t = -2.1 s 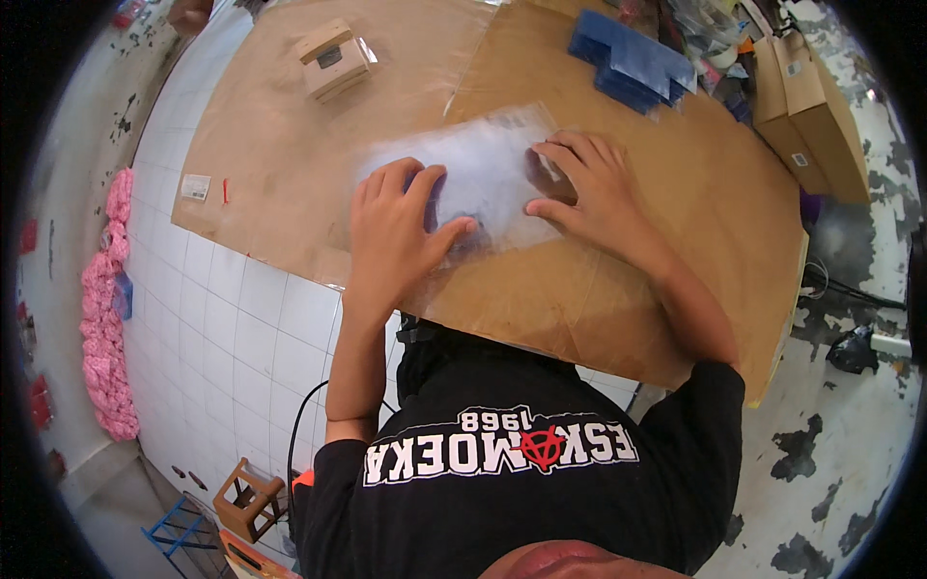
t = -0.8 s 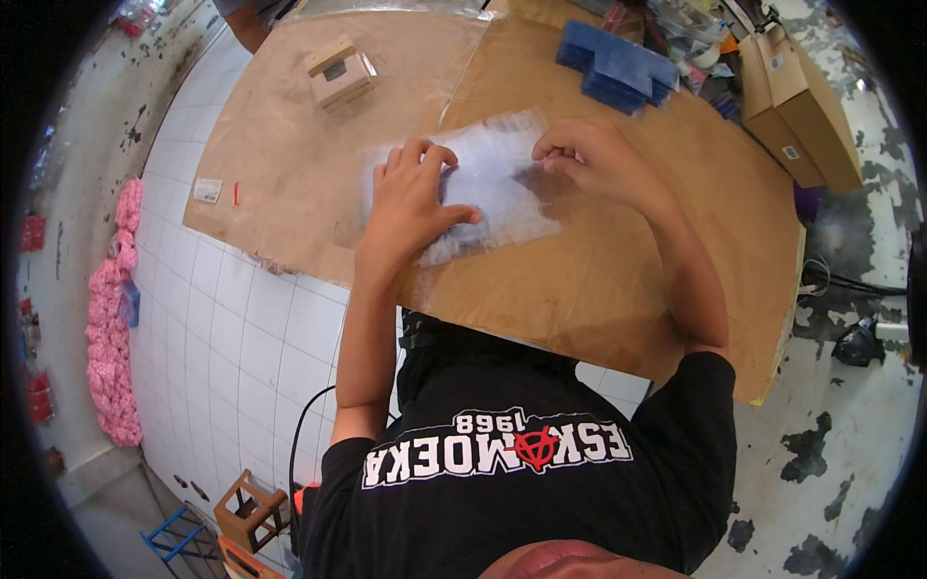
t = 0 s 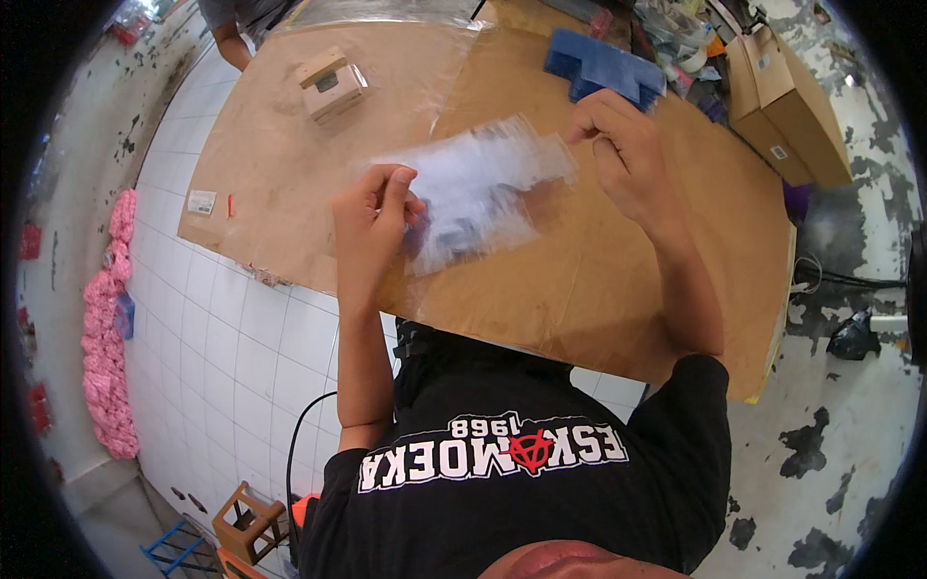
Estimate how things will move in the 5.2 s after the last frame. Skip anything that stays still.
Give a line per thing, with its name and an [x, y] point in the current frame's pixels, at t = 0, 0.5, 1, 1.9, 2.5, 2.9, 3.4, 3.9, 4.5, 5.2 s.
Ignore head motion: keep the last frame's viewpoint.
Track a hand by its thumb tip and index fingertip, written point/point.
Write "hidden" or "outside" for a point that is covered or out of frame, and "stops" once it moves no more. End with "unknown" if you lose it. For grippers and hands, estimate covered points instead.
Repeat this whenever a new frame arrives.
clear plastic sheet: [485, 181] [463, 197] [455, 200] [475, 189] [475, 189] [475, 189] [455, 201] [457, 198] [477, 191] [494, 170]
left hand: [409, 178]/[411, 176] [375, 220]/[383, 201] [388, 219]/[391, 198] [512, 409]/[550, 325] [481, 444]/[536, 327] [464, 285]/[448, 226] [435, 242]/[413, 194] [428, 224]/[416, 183] [470, 179]/[475, 151] [440, 137]/[442, 137]
right hand: [584, 133]/[574, 133] [554, 166]/[539, 159] [525, 177]/[513, 160] [481, 417]/[416, 370] [491, 399]/[472, 362] [483, 258]/[458, 197] [509, 218]/[496, 159] [507, 197]/[500, 154] [503, 197]/[494, 163] [555, 128]/[546, 126]

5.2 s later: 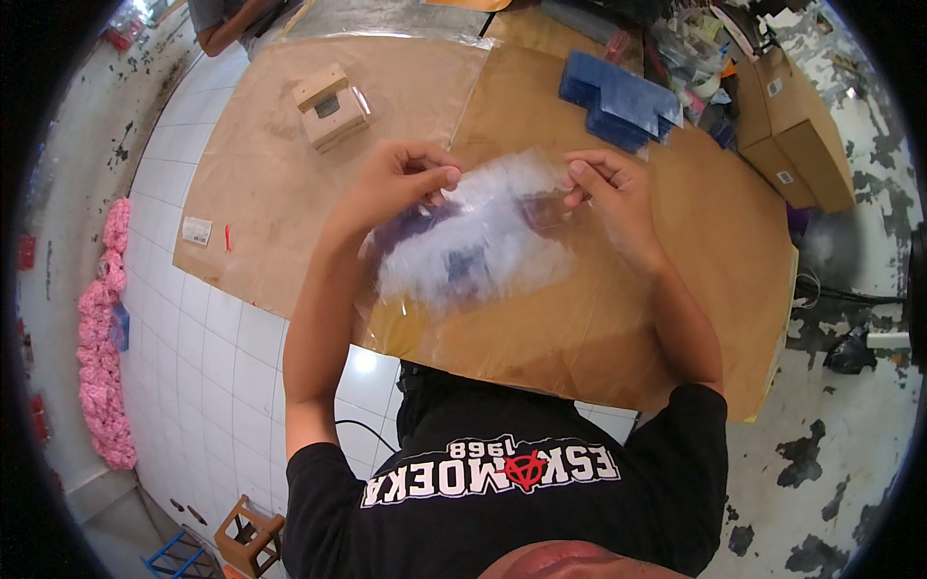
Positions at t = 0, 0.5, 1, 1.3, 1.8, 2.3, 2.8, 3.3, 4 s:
left hand: [455, 174]/[456, 172] [468, 162]/[472, 162] [479, 166]/[482, 170] [484, 169]/[489, 169] [467, 165]/[473, 166] [448, 147]/[460, 156] [481, 169]/[473, 138] [440, 144]/[430, 130] [451, 145]/[473, 151]
right hand: [576, 166]/[565, 162] [586, 160]/[573, 154] [534, 203]/[524, 191] [531, 204]/[527, 200] [615, 140]/[572, 152] [595, 152]/[579, 150] [567, 174]/[554, 170] [586, 163]/[572, 161] [585, 163]/[571, 161]

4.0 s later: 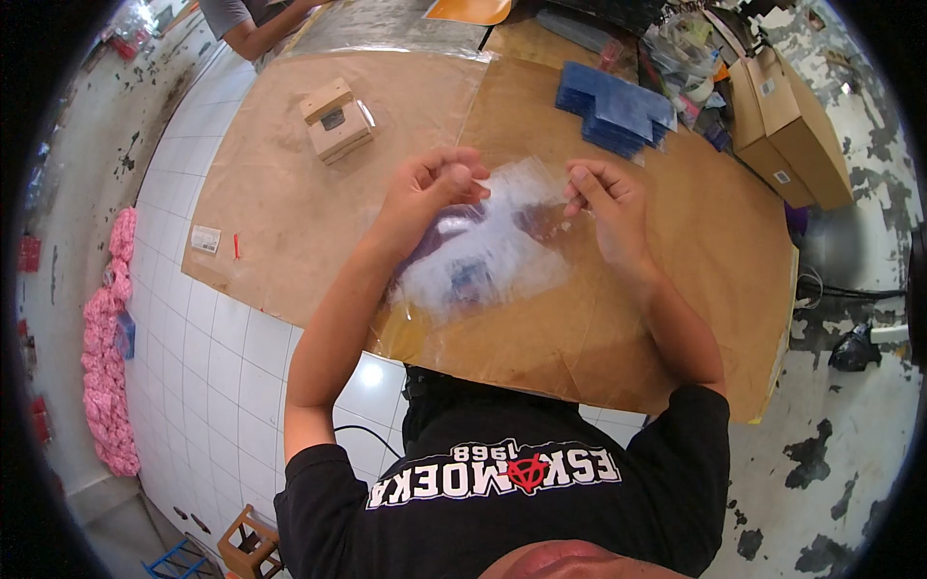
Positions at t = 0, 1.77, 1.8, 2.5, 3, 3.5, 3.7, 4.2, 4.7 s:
left hand: [451, 155]/[473, 161] [451, 154]/[462, 174] [452, 154]/[463, 174] [475, 148]/[472, 165] stops

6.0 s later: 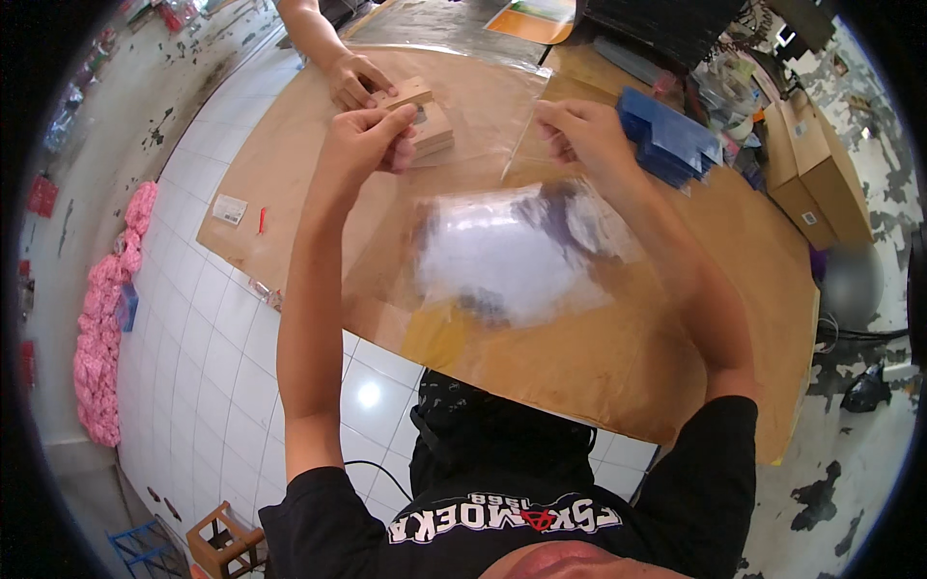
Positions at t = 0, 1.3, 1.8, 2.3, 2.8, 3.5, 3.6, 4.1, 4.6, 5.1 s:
clear plastic sheet: [475, 142] [422, 142] stops
left hand: [413, 106]/[410, 135] [360, 132]/[365, 150] [359, 135]/[361, 151] [355, 135]/[359, 150] [355, 134]/[359, 150] [356, 135]/[358, 150] [355, 134]/[358, 149] [350, 131]/[358, 145] [329, 132]/[330, 138] [334, 131]/[335, 134]
right hand: [542, 107]/[543, 129] [475, 95]/[474, 95] [476, 99]/[474, 93] [473, 98]/[472, 93] [473, 96]/[472, 93] [473, 99]/[473, 93] [474, 98]/[473, 93] [476, 94]/[475, 92] [486, 84]/[484, 83] [498, 37]/[495, 35]

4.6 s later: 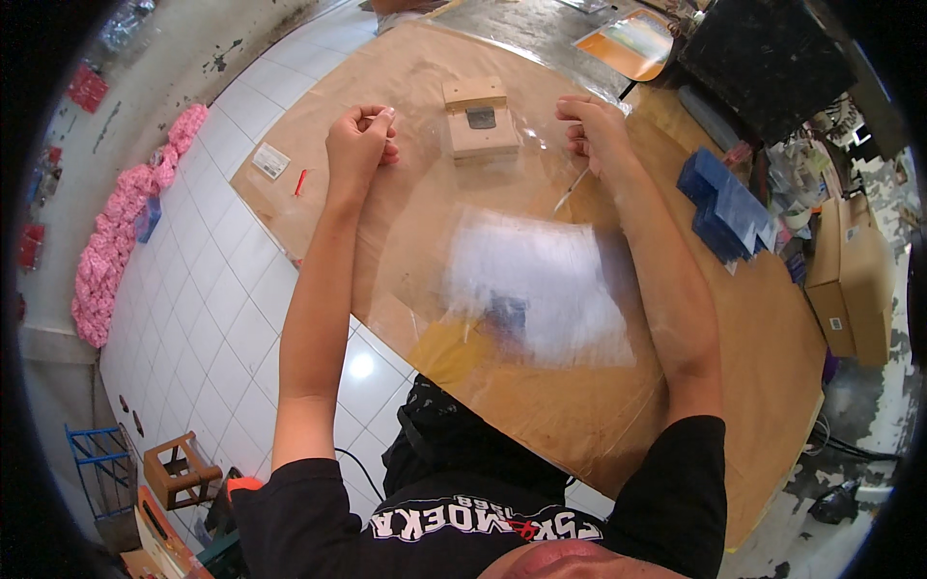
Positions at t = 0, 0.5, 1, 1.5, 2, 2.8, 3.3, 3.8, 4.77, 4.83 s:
clear plastic sheet: hidden hidden [547, 278] [547, 278] [547, 278] [547, 278] [562, 281] [580, 293] stops
left hand: [388, 110]/[388, 116] [394, 111]/[394, 113] [378, 92]/[380, 86] [497, 197]/[508, 187] [552, 321]/[556, 283] [546, 319]/[549, 287] [552, 331]/[553, 288] [551, 327]/[554, 276] [517, 280]/[513, 270] [517, 281]/[513, 272]
right hand: [561, 104]/[559, 102] [591, 62]/[587, 58] [618, 317]/[611, 257] [617, 308]/[613, 243] [620, 298]/[618, 234] [637, 306]/[630, 243] [633, 303]/[627, 244] [659, 305]/[654, 286] [659, 276]/[651, 287] [657, 273]/[649, 283]

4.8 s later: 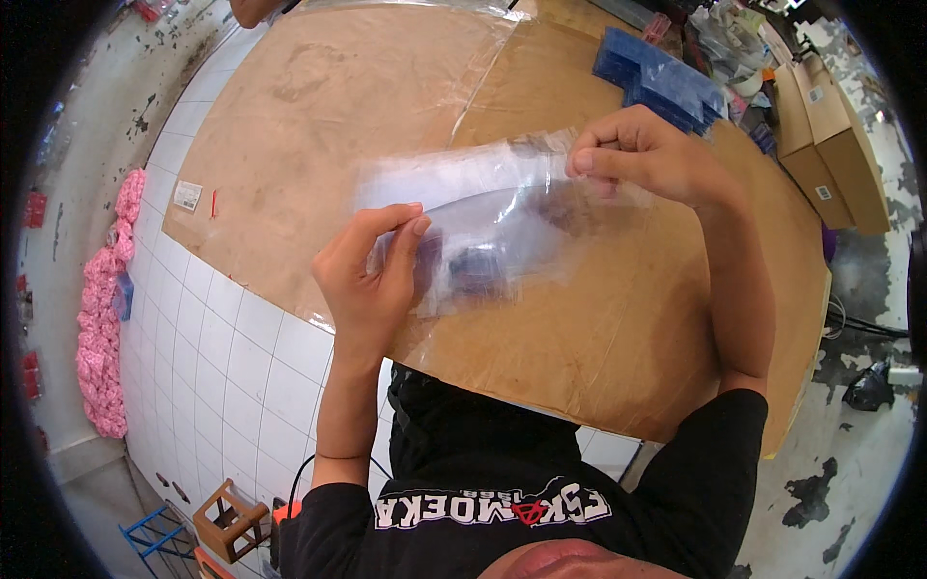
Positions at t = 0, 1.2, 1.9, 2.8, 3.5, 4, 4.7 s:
clear plastic sheet: [504, 214] [487, 214] [476, 249] [476, 256] [485, 250] [490, 238] [441, 164]
left hand: [417, 221]/[410, 212] [421, 221]/[418, 213] [447, 238]/[437, 231] [454, 243]/[447, 237] [465, 254]/[454, 253] [496, 252]/[463, 229] [341, 151]/[340, 168]
right hand: [581, 164]/[580, 180] [561, 169]/[560, 156] [509, 226]/[496, 216] [501, 236]/[497, 221] [525, 191]/[526, 185] [826, 98]/[807, 89] [486, 81]/[500, 103]

